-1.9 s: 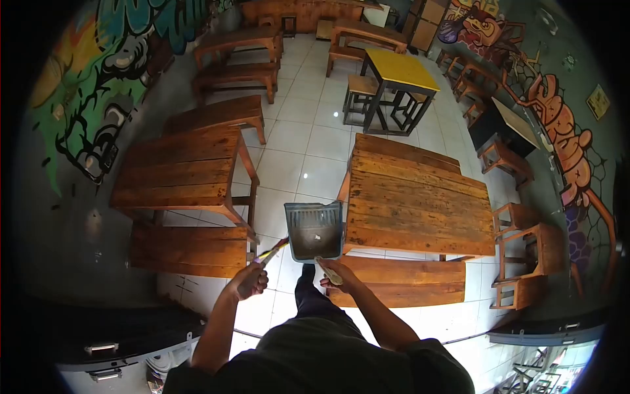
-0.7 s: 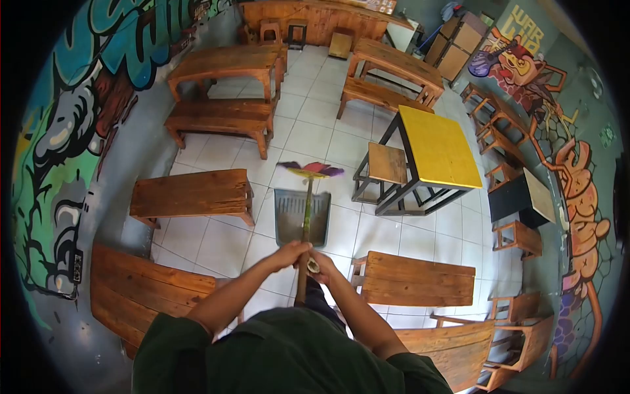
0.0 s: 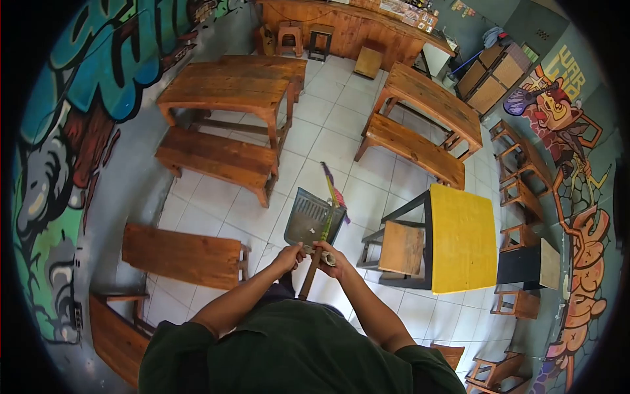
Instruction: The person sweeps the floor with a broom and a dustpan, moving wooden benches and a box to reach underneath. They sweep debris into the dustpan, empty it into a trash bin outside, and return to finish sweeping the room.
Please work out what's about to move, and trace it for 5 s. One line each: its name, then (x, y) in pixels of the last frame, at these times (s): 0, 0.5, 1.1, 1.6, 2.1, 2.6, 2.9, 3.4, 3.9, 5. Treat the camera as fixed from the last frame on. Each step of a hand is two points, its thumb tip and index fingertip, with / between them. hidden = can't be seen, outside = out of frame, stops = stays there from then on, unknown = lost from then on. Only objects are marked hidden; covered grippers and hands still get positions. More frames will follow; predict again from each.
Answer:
broom with purple and red bristles: (328, 221) (350, 138) (358, 72) (365, 78) (354, 50) (341, 47) (333, 49) (349, 55) (349, 63) (338, 56)
blue long-handled dustpan: (312, 222) (336, 139) (336, 89) (337, 66) (332, 48) (323, 43) (322, 48) (328, 54) (327, 55) (319, 49)
left hand: (301, 241)/(305, 258) (338, 163)/(345, 175) (332, 97)/(331, 104) (331, 69)/(330, 76) (329, 50)/(328, 56) (321, 44)/(321, 50) stops
right hand: (318, 243)/(315, 248) (340, 148)/(336, 155) (370, 89)/(368, 91) (379, 95)/(378, 98) (372, 59)/(373, 63) (355, 52)/(356, 55) (344, 54)/(345, 56) (361, 59)/(362, 63) (357, 68)/(358, 71) (359, 53)/(360, 56)

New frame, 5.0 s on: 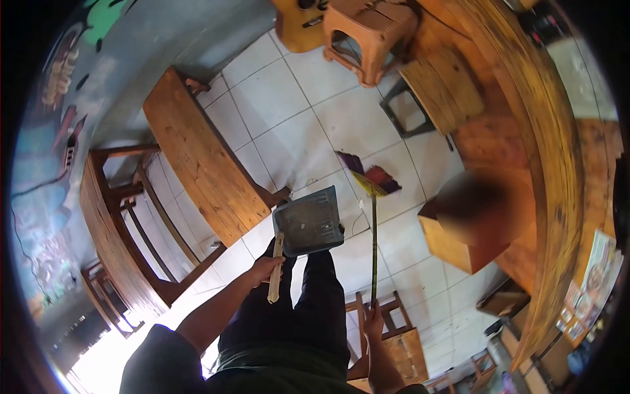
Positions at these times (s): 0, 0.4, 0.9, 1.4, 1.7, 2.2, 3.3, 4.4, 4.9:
broom with purple and red bristles: (374, 229) (325, 124) (255, 65) (305, 107) (219, 102) (320, 109) (316, 102) (294, 113) (376, 243)
blue long-handled dustpan: (307, 224) (300, 197) (298, 155) (310, 177) (310, 180) (310, 172) (315, 207) (296, 236) (311, 243)
left hand: (283, 258)/(282, 267) (276, 229)/(277, 242) (293, 176)/(297, 185) (298, 204)/(304, 213) (297, 207)/(302, 218) (295, 209)/(301, 218) (272, 243)/(273, 250) (278, 266)/(274, 269) (271, 257)/(264, 259)
right hand: (372, 309)/(377, 301) (363, 192)/(367, 188) (288, 85)/(290, 83) (376, 131)/(373, 124) (256, 107)/(257, 106) (396, 109)/(399, 109) (360, 154)/(362, 148) (308, 154)/(308, 140) (395, 310)/(398, 302)

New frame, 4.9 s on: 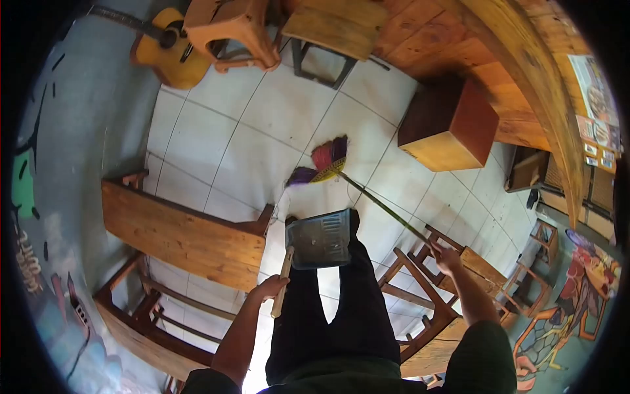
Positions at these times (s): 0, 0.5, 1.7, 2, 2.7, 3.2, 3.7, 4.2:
broom with purple and red bristles: (374, 200) (394, 132) (385, 255) (412, 253) (452, 248) (469, 248) (482, 217) (491, 208)
blue long-handled dustpan: (318, 240) (303, 238) (309, 243) (309, 207) (308, 195) (325, 182) stops
wooden cajon box: (449, 124) (449, 124) (449, 124) (449, 124) (449, 124) (446, 119) (443, 120) (431, 143)
left hand: (288, 279)/(285, 284) (281, 278)/(273, 277) (303, 278)/(294, 277) (306, 242)/(299, 244) (337, 192)/(320, 176) (481, 147)/(476, 119) (470, 167)/(488, 155) (462, 191)/(475, 172)
right hand: (434, 251)/(432, 240) (395, 183)/(398, 177) (396, 326)/(397, 318) (397, 326)/(401, 319) (419, 311)/(419, 306) (440, 306)/(442, 301) (457, 260)/(457, 257) (469, 238)/(465, 237)

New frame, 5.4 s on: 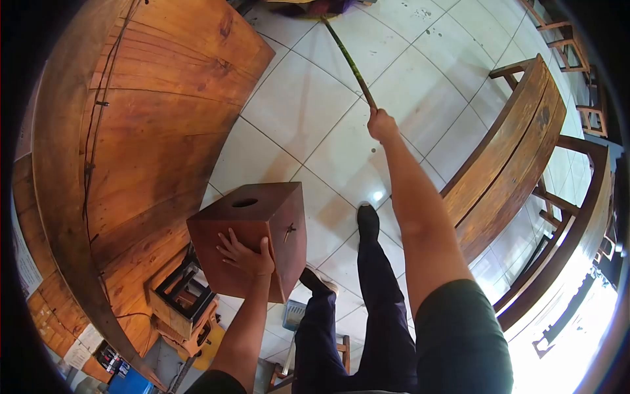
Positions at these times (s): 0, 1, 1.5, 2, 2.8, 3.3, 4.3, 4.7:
broom with purple and red bristles: (345, 54) (364, 226) (395, 211) (359, 306) (253, 282) (284, 285) (262, 343) (260, 339)
wooden cajon box: hidden (250, 245) (249, 242) (256, 180) (282, 150) stops
right hand: (375, 118)/(378, 116) (397, 321)/(402, 319) (380, 281)/(379, 285) (372, 380)/(375, 381) (308, 305)/(316, 299) (350, 317)/(360, 313) (298, 348)/(306, 342) (293, 336)/(293, 330)

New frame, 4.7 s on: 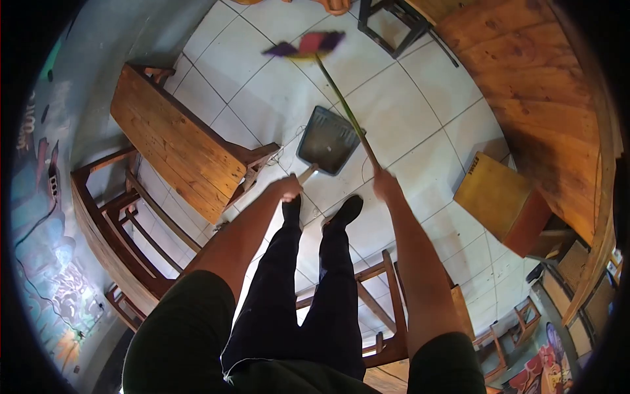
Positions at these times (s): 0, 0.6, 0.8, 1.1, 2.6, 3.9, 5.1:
broom with purple and red bristles: (340, 97) (279, 97) (276, 110) (364, 174) (405, 209) (404, 259) (406, 251)
blue long-handled dustpan: (328, 142) (311, 166) (312, 172) (315, 193) (335, 174) (371, 181) (371, 181)
wooden cajon box: (502, 204) (502, 204) (502, 204) (502, 204) (502, 204) (505, 206) (500, 173)
left hand: (300, 191)/(294, 188) (291, 219)/(289, 217) (287, 229)/(283, 223) (288, 241)/(283, 244) (300, 215)/(296, 208) (503, 232)/(524, 239) (520, 195)/(520, 183)
right hand: (376, 176)/(378, 172) (314, 158)/(320, 154) (328, 165)/(333, 161) (413, 260)/(419, 262) (369, 290)/(377, 281) (344, 322)/(335, 323) (351, 327)/(344, 329)

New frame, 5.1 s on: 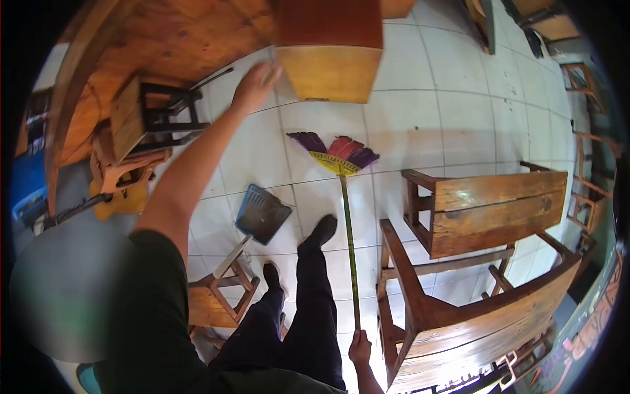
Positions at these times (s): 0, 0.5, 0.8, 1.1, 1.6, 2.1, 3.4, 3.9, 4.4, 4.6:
broom with purple and red bristles: (348, 222) (259, 152) (296, 217) (304, 266) (363, 208) (334, 248) (337, 335) (253, 283) (319, 311) (299, 319)
blue long-handled dustpan: (262, 215) (253, 217) (259, 225) (257, 260) (257, 263) (260, 276) (280, 312) (297, 323) (307, 335) (305, 333)
left hand: (278, 72)/(275, 66) (220, 263)/(217, 266) (237, 280)/(236, 281) (232, 302)/(233, 309) (232, 315)/(232, 323) (244, 332)/(247, 335) (263, 358)/(260, 360) (290, 374)/(291, 375) (301, 378)/(303, 380) (302, 379)/(304, 382)
right hand: (358, 332)/(357, 337) (298, 216)/(307, 217) (337, 294)/(346, 291) (331, 346)/(338, 347) (349, 279)/(353, 275) (357, 324)/(361, 320) (348, 383)/(350, 383) (292, 311)/(298, 305) (363, 359)/(368, 352) (344, 364)/(350, 360)

